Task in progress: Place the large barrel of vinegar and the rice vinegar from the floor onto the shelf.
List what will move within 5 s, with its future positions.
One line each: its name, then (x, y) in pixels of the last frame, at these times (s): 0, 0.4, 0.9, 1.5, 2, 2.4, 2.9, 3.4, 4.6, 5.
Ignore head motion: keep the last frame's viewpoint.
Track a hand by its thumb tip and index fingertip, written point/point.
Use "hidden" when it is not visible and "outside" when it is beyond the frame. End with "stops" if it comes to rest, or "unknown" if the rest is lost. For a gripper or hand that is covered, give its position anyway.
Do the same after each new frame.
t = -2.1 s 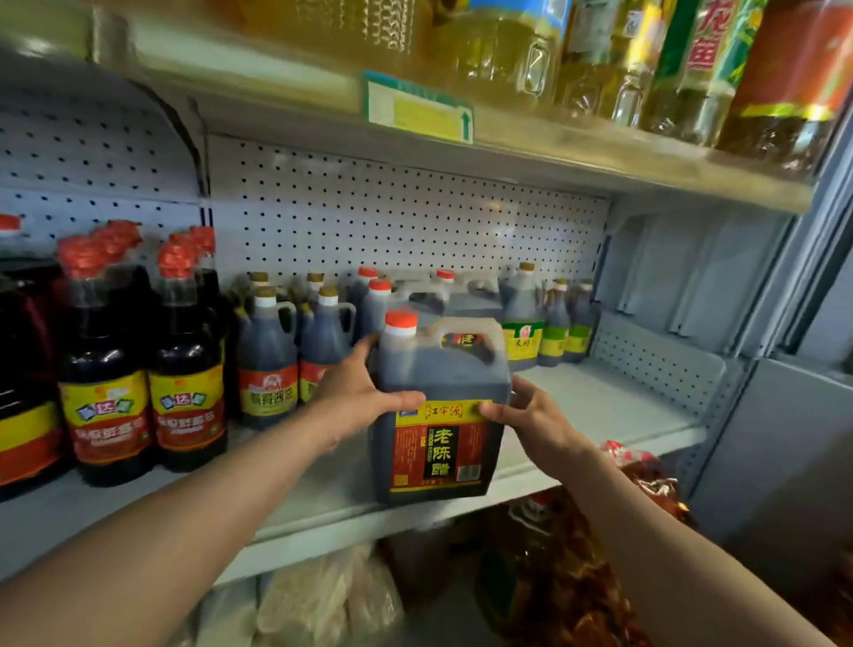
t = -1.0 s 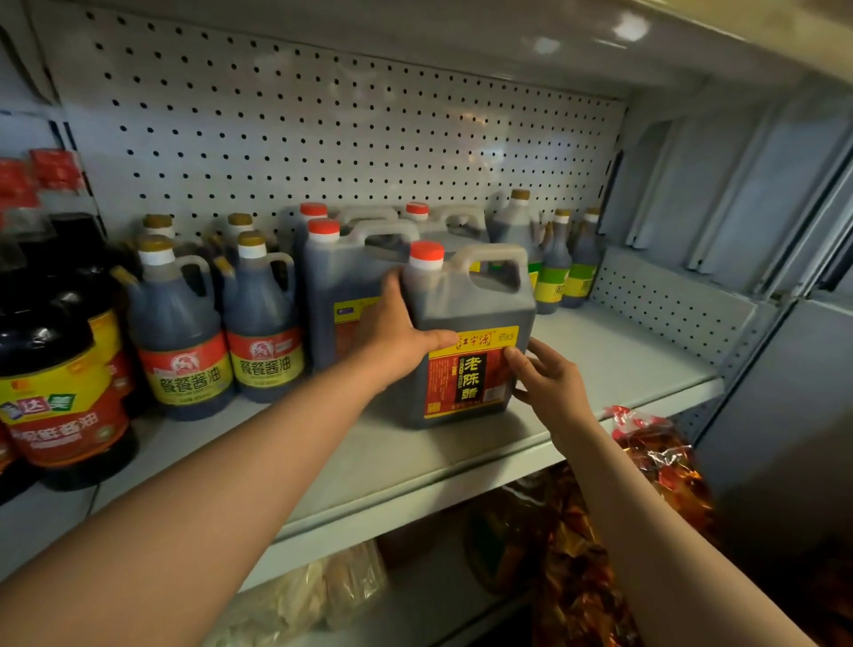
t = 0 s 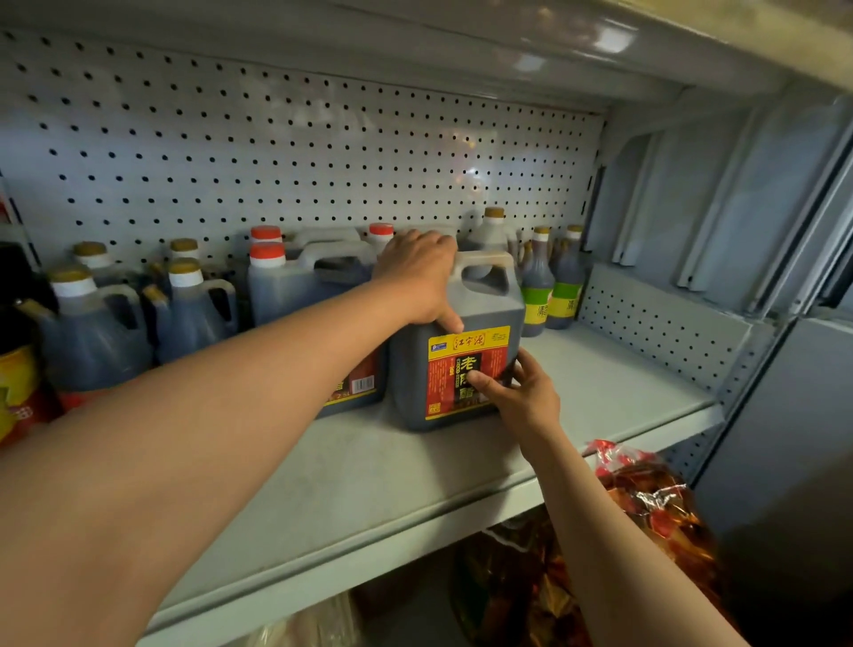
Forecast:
large red-capped vinegar barrel: (460, 340) (446, 323) (440, 322) (440, 305) stops
left hand: (465, 329)/(448, 261) (445, 308)/(430, 246) (438, 306)/(420, 243) (480, 528)/(447, 443) outside outside outside outside outside outside
right hand: (467, 374)/(489, 355) (447, 351)/(467, 337) (444, 346)/(470, 333) (583, 529)/(636, 458) outside outside outside outside outside outside

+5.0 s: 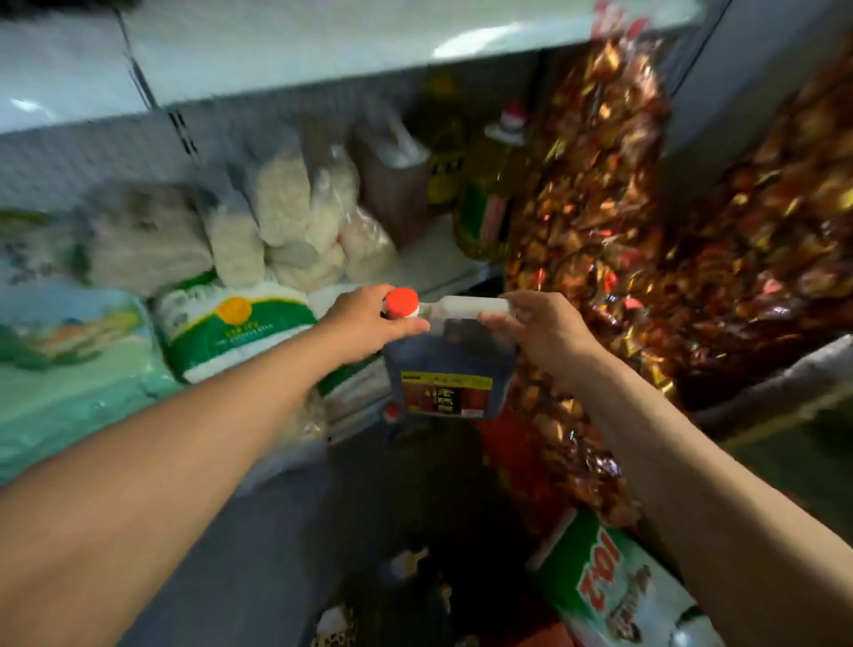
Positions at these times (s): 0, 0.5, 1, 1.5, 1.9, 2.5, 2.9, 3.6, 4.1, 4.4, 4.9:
large red-capped vinegar barrel: (449, 360) outside outside outside outside stops
large red-capped vinegar barrel: (400, 423) (400, 423) (400, 423) (400, 423) (400, 423) (400, 423) (400, 423) (400, 423) (410, 413) (409, 416) (403, 452)
left hand: (428, 324)/(407, 312) outside outside outside outside (448, 238)/(404, 215) (386, 297)/(365, 290) (398, 404)/(389, 405) (401, 426)/(388, 404) (402, 426)/(389, 406) (398, 425)/(382, 424)
right hand: (476, 311)/(491, 307) outside outside outside outside (503, 245)/(533, 238) (439, 313)/(464, 319) (427, 400)/(442, 399) (419, 405)/(427, 391) (421, 410)/(426, 399) (415, 420)/(420, 418)

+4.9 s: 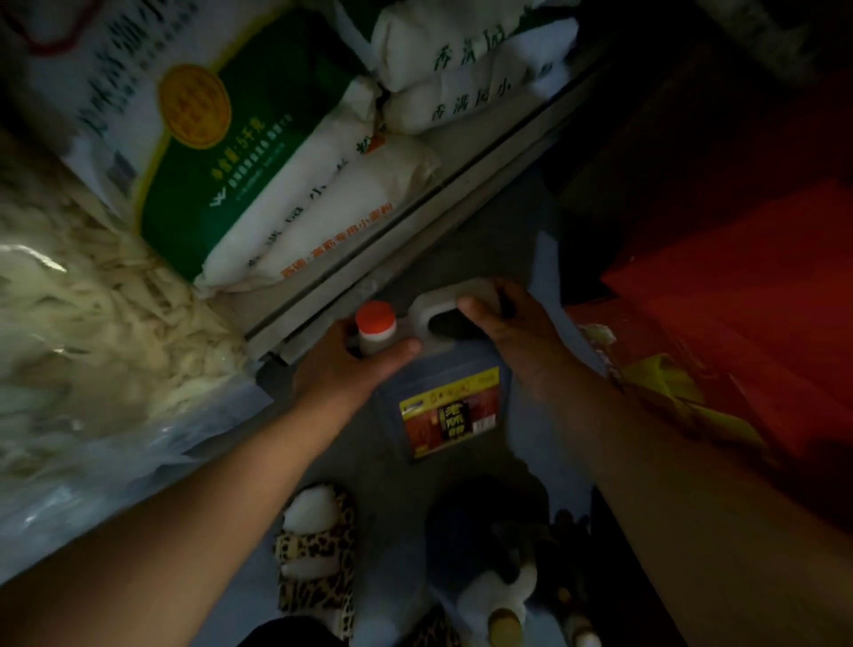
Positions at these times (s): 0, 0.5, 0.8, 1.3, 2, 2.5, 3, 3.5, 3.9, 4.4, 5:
large red-capped vinegar barrel: (440, 374) (599, 623) hidden hidden hidden hidden hidden hidden hidden hidden hidden

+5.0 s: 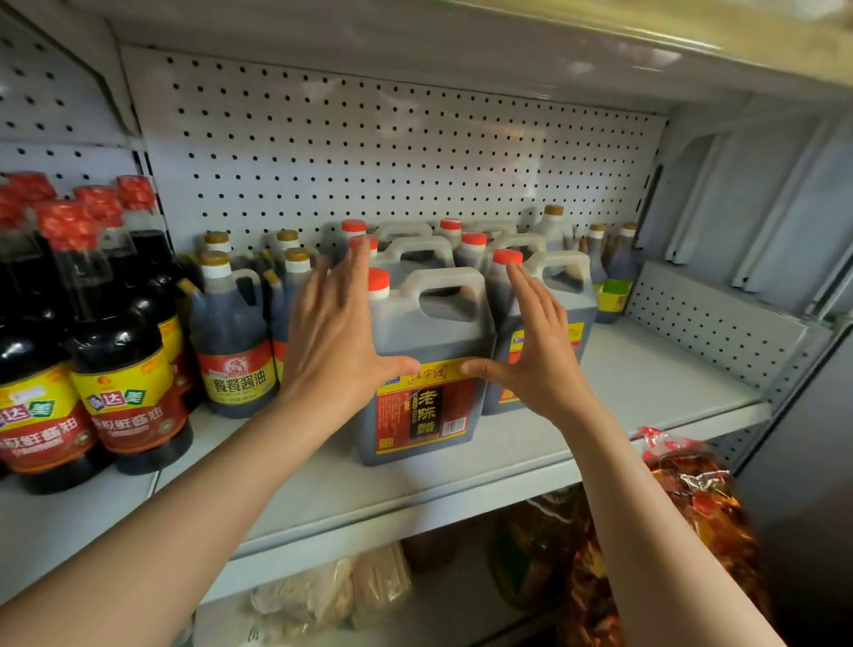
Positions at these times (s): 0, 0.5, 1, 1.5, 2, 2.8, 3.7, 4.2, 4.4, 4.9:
large red-capped vinegar barrel: (422, 370) (422, 369) (419, 357) (419, 355) (418, 354) stops
left hand: (418, 367)/(356, 238) (413, 377)/(380, 253) (408, 358)/(379, 247) (413, 357)/(364, 231) (373, 393)/(315, 275) outside outside outside outside outside
right hand: (457, 362)/(509, 270) (460, 374)/(478, 251) (452, 359)/(455, 251) (456, 357)/(458, 248) (477, 412)/(512, 310) outside outside outside outside outside

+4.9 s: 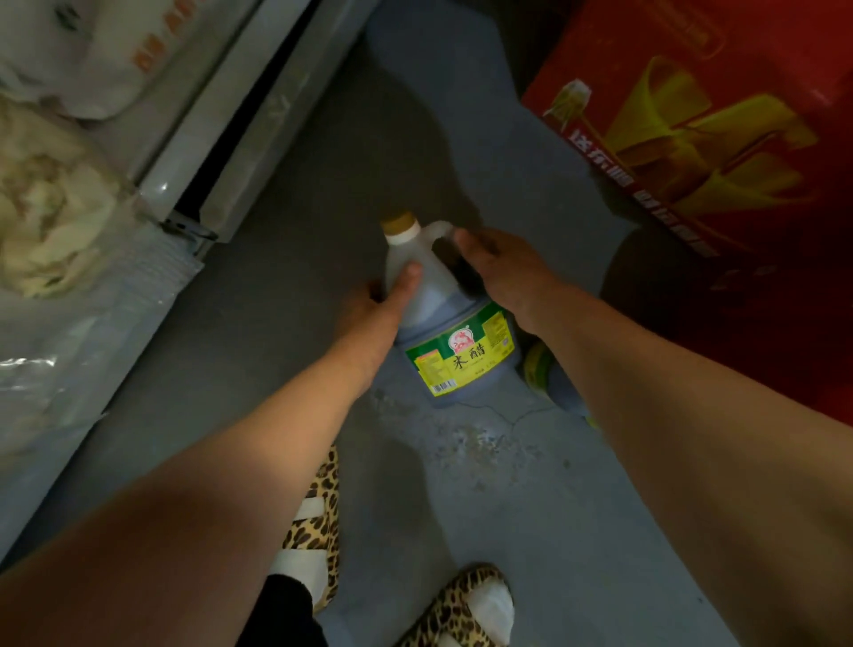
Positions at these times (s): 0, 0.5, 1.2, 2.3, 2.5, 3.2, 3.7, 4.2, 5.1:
gold-capped rice vinegar jug with green-yellow label: (446, 317) (418, 407) hidden hidden hidden hidden hidden hidden hidden
left hand: (416, 267)/(410, 283) (372, 243)/(352, 321) unknown
right hand: (451, 231)/(453, 250) (436, 389)/(454, 311) unknown

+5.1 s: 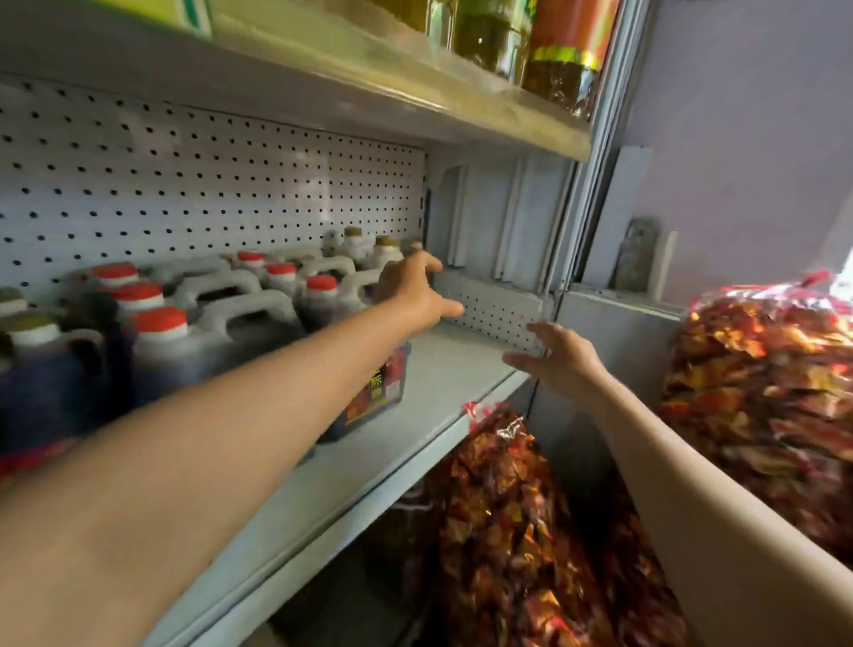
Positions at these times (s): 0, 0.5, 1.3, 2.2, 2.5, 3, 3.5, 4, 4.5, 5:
left hand: (464, 310)/(438, 271) outside/(469, 624) outside outside outside outside outside outside outside (420, 529)/(403, 532)
right hand: (502, 357)/(528, 327) outside outside outside outside outside outside outside outside (559, 590)/(529, 563)

